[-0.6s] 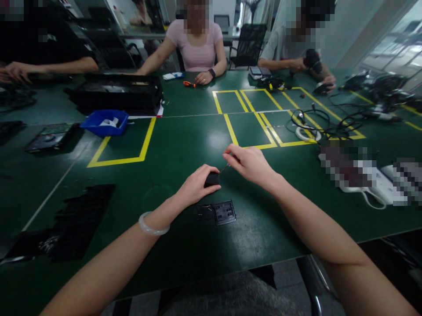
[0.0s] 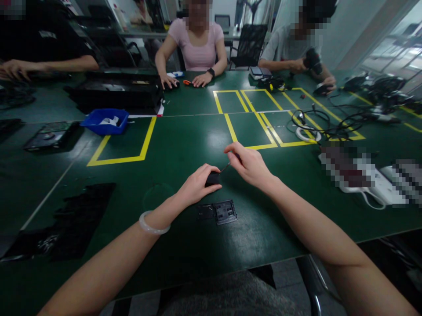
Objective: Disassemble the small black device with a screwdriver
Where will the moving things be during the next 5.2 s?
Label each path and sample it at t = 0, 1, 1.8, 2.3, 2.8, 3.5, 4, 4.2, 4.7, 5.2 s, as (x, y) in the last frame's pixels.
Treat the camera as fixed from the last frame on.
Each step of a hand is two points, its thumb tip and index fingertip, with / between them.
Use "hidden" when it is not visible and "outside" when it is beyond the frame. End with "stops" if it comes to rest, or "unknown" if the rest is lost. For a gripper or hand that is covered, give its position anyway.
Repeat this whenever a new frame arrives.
right hand: (228, 154)/(224, 154) (232, 156)/(231, 158) (229, 157)/(228, 158) (231, 158)/(229, 155) (233, 158)/(230, 155) (232, 160)/(228, 160) (231, 161)/(230, 162) (233, 160)/(228, 158) (233, 160)/(229, 158) (232, 160)/(231, 161)

